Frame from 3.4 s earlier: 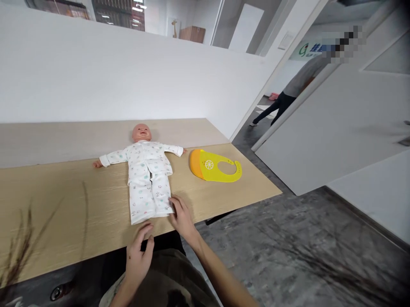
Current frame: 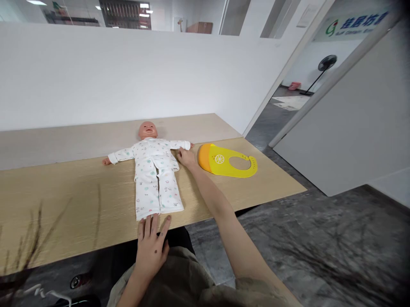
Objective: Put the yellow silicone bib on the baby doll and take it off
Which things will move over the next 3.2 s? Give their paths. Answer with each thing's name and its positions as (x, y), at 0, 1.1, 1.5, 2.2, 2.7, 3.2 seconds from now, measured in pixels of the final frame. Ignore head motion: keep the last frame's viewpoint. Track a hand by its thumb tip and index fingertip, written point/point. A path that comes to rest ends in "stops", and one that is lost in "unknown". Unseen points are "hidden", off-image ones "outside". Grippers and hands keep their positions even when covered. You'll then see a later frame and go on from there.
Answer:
yellow silicone bib: (222, 159) (222, 159) (224, 157) (221, 157) (184, 169) (151, 188)
left hand: (168, 238)/(169, 218) (164, 236)/(168, 217) (164, 237)/(168, 217) (172, 252)/(174, 230) (152, 185)/(148, 181) (107, 182)/(120, 180)
right hand: (180, 154)/(180, 153) (211, 182)/(216, 175) (233, 155)/(223, 153) (235, 155)/(223, 152) (212, 157)/(199, 149) (171, 164)/(160, 154)

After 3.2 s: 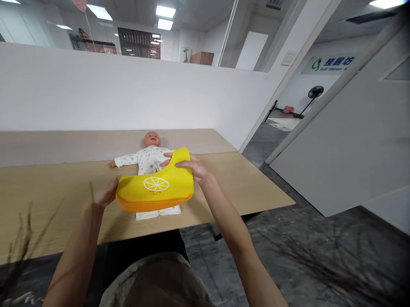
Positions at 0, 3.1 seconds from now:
yellow silicone bib: (156, 186) (154, 161)
left hand: (119, 178)/(129, 179) (137, 139)/(144, 140)

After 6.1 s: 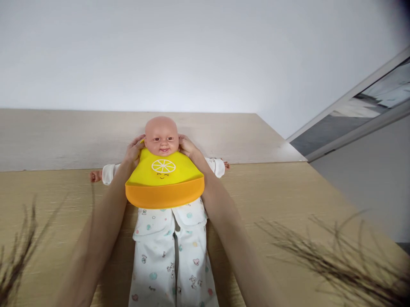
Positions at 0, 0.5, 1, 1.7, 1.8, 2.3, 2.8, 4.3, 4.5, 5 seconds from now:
left hand: (147, 143)/(145, 135) (143, 137)/(144, 135) (147, 138)/(145, 140) (146, 138)/(140, 142) (146, 138)/(140, 141) (148, 139)/(145, 140) (149, 141)/(148, 141) (146, 137)/(142, 135) (150, 137)/(150, 139) (152, 144)/(149, 149)

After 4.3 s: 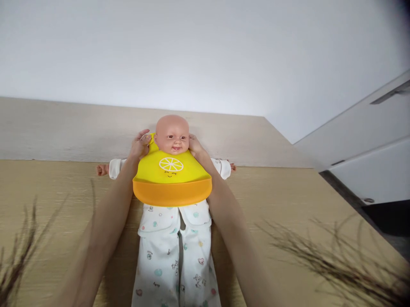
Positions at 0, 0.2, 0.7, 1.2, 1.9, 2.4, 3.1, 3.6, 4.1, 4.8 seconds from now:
left hand: (153, 133)/(149, 131) (157, 134)/(156, 135) (158, 140)/(156, 146) (158, 146)/(151, 150) (155, 143)/(155, 143) (158, 142)/(156, 144) (157, 139)/(154, 140) (156, 142)/(156, 144) (156, 144)/(156, 145) unknown

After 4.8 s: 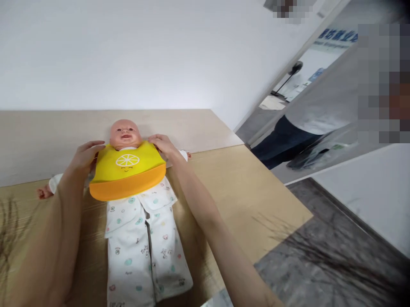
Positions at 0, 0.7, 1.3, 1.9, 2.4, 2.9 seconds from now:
yellow silicone bib: (127, 167) (124, 158) (125, 161) (130, 163) stops
right hand: (148, 143)/(148, 142) (152, 149)/(150, 143) (152, 166)/(155, 154) (166, 175)/(167, 164) (170, 200)/(164, 182) (173, 200)/(166, 184)

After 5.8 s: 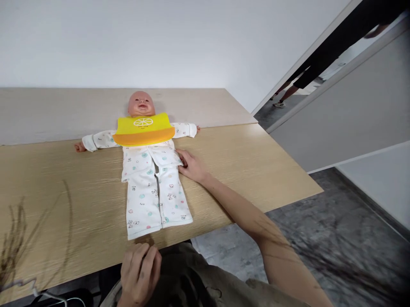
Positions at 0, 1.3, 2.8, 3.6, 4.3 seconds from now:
left hand: (147, 251)/(153, 245) (166, 245)/(173, 223) (181, 230)/(172, 221) (181, 232)/(173, 219) (178, 244)/(179, 223)

